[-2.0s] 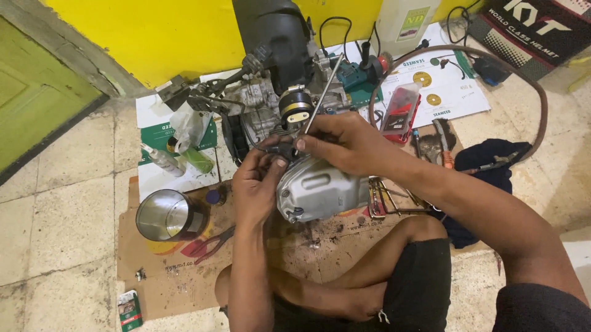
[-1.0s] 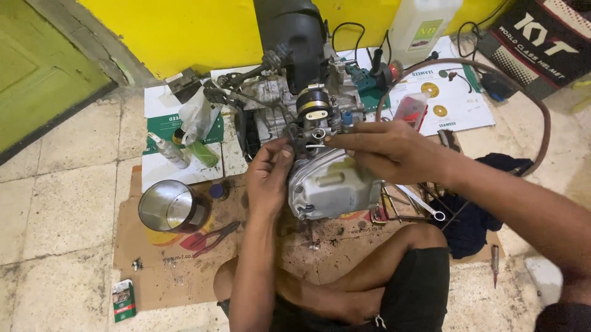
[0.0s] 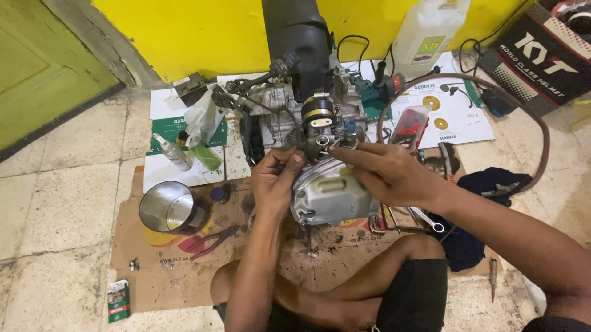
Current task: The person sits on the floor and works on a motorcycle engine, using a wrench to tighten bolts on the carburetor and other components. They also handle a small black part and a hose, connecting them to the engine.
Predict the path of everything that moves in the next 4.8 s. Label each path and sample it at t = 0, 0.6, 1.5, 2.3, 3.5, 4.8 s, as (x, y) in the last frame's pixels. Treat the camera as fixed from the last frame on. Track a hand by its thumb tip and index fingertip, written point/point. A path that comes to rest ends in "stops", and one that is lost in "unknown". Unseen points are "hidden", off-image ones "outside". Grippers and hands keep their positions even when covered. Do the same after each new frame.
black spark plug cap with cable: (308, 151) (312, 148) (315, 152) (309, 159) (304, 156) (294, 148)
left hand: (298, 155)/(296, 158) (304, 155)/(302, 150) (313, 160)/(306, 146) (311, 166)/(316, 146) (310, 160)/(301, 160) (302, 144)/(291, 159)
right hand: (355, 164)/(328, 153) (356, 159)/(331, 150) (344, 160)/(347, 164) (335, 160)/(342, 155) (331, 161)/(348, 149) (319, 159)/(348, 146)

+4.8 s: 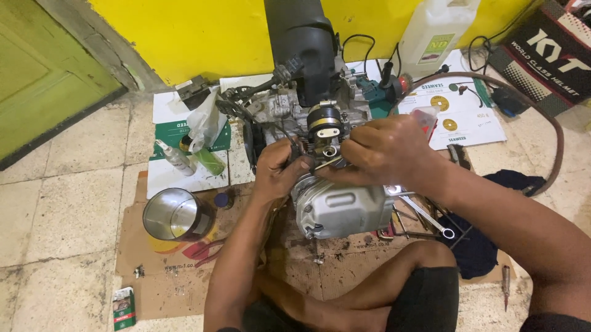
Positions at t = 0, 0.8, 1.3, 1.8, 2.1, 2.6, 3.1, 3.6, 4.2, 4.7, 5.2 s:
long silver hex key wrench: (331, 162) (330, 171) (326, 171) (317, 170) (327, 172) (312, 185) (294, 178) (310, 171) (308, 170) (309, 172) (305, 174)
black spark plug cap with cable: (300, 160) (303, 151) (298, 152) (293, 149) (288, 157) (287, 169) stops
left hand: (309, 156)/(297, 171) (316, 152)/(290, 173) (308, 155)/(288, 174) (298, 150)/(287, 174) (288, 155)/(276, 177) (280, 163)/(294, 166) (283, 175)/(293, 166) (305, 172)/(300, 161) (296, 176)/(288, 176) (297, 175)/(292, 178) (299, 179)/(295, 182)
right hand: (327, 173)/(358, 159) (345, 179)/(367, 179) (325, 177)/(359, 183) (315, 171)/(354, 185) (336, 181)/(353, 181) (326, 183)/(335, 185) (309, 179)/(325, 173) (322, 176)/(336, 174) (327, 165)/(337, 163) (329, 169)/(334, 170) (323, 163)/(327, 166)

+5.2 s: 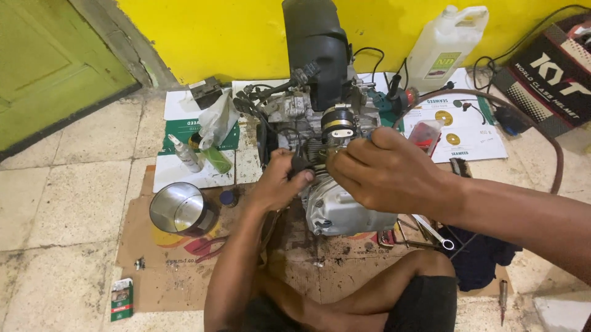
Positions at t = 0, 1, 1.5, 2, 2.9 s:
long silver hex key wrench: (321, 168) (325, 159) (337, 162) (334, 169) (339, 172)
black spark plug cap with cable: (299, 164) (296, 153) (303, 152) (308, 158) (314, 163)
left hand: (311, 177)/(305, 181) (296, 154)/(308, 165) (303, 163)/(303, 176) (303, 160)/(299, 171) (310, 164)/(296, 167)
right hand: (339, 159)/(343, 162) (337, 166)/(341, 159) (349, 171)/(361, 166) (352, 178)/(371, 178) (356, 173)/(377, 178)

